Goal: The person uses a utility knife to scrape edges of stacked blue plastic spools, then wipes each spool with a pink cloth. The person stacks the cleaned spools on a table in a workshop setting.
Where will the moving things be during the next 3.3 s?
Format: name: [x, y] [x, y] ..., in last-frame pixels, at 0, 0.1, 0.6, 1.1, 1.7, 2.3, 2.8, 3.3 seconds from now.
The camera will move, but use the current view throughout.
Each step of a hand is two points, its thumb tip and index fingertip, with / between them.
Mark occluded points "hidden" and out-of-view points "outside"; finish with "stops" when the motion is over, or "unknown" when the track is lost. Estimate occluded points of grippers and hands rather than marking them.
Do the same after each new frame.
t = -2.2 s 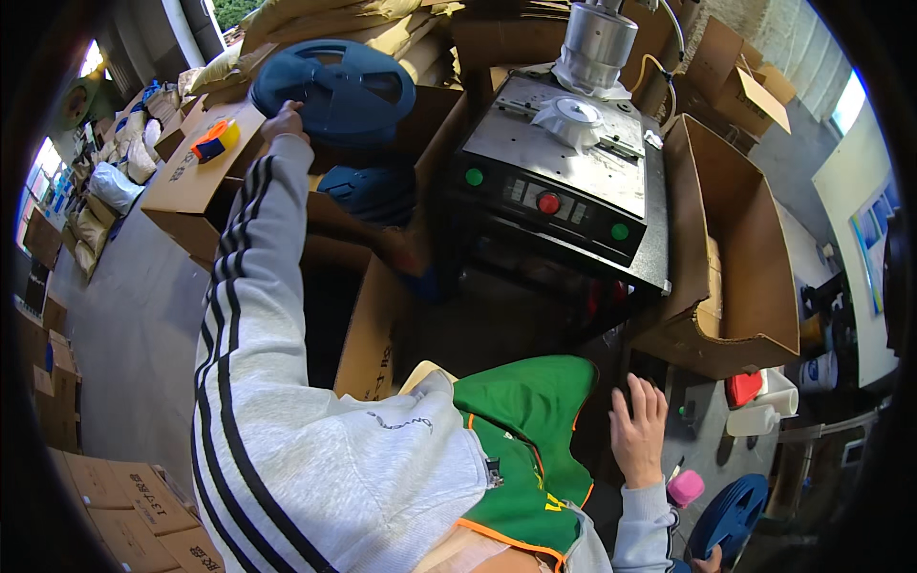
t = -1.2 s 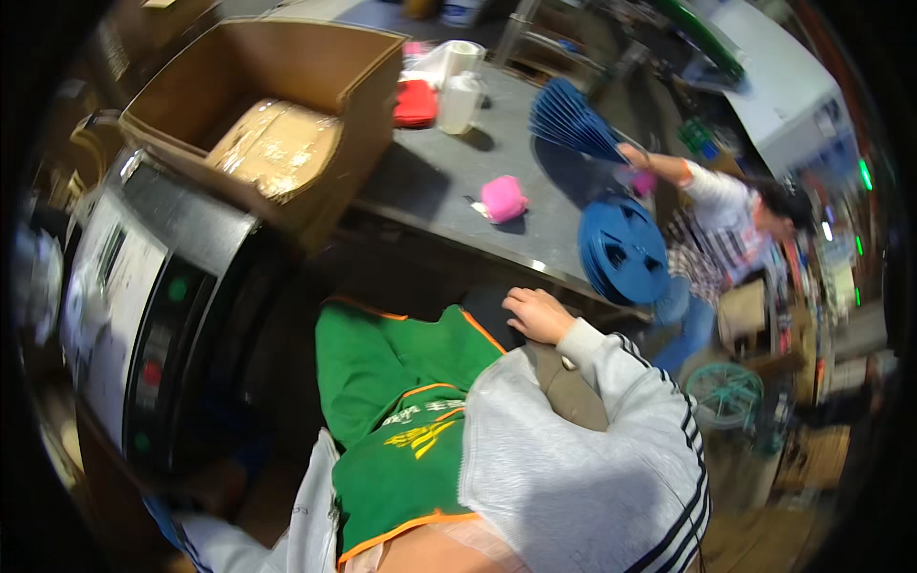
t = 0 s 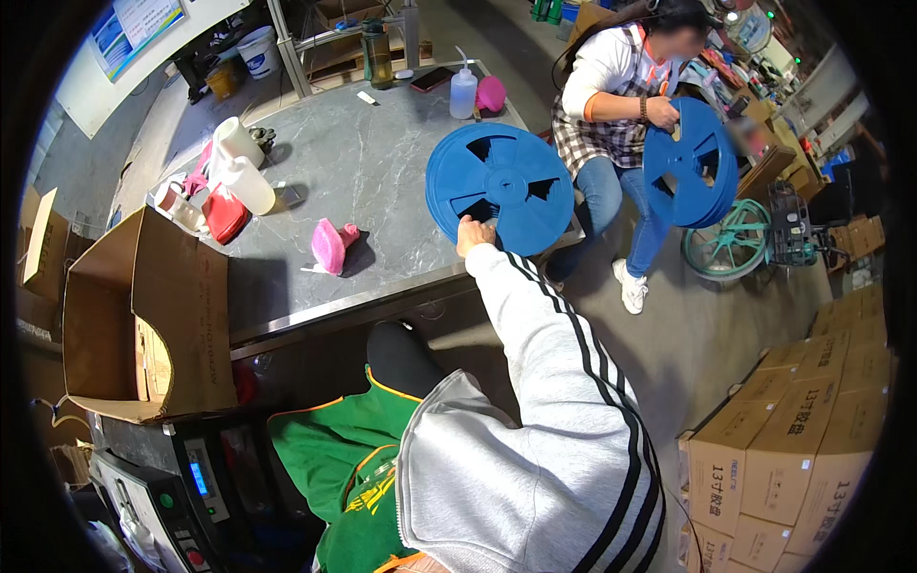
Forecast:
stack of blue plastic spools: [500, 188] [500, 190] [503, 189] [415, 293] [331, 355] [387, 341] [378, 335] [290, 391]
left hand: [212, 538]/[208, 537] [207, 537]/[203, 535] [178, 519]/[173, 514] [298, 402]/[283, 359] [346, 423]/[308, 371] [340, 396]/[336, 361] [352, 380]/[334, 342] [248, 391]/[222, 367]
right hand: [463, 238]/[468, 225] [462, 238]/[467, 225] [463, 228]/[469, 208] [430, 245]/[445, 259] [280, 352]/[304, 336] [332, 403]/[337, 311] [349, 416]/[326, 327] [317, 454]/[263, 355]

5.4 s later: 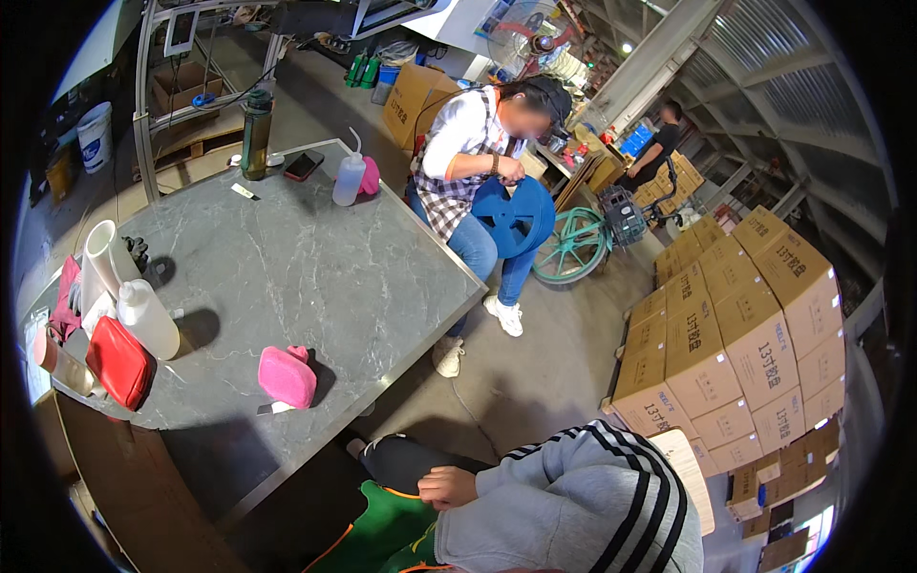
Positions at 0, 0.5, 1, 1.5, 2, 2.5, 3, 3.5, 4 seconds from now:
right hand: [435, 502]/[431, 500] [432, 502]/[428, 501] [536, 452]/[528, 452] [536, 462]/[533, 466] [504, 482]/[503, 480] [496, 488]/[498, 483] [493, 493]/[494, 490] [495, 492]/[492, 491] [490, 497]/[487, 494]

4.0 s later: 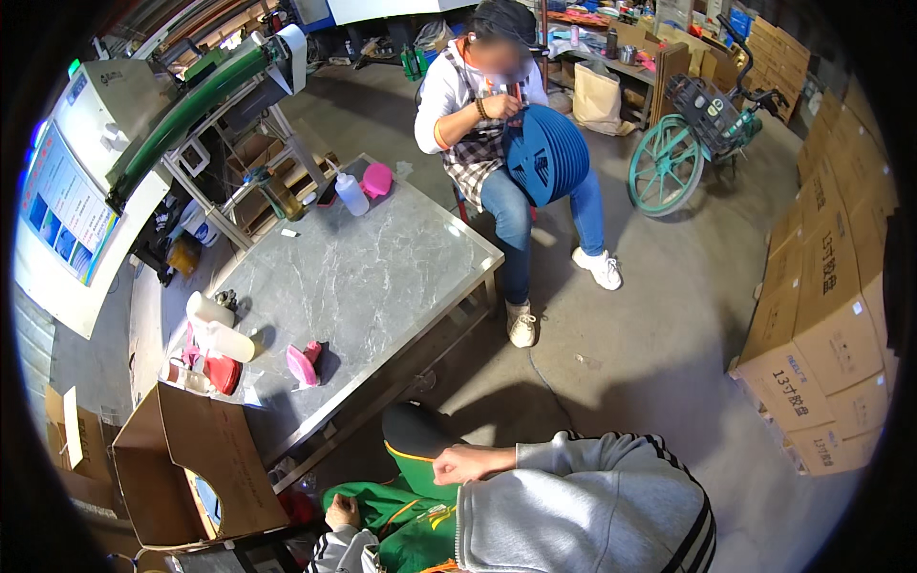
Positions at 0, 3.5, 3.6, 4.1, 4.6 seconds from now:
left hand: [353, 499]/[347, 503] [361, 497]/[359, 501] [361, 498]/[358, 503] [357, 518]/[357, 525] [358, 516]/[359, 523]

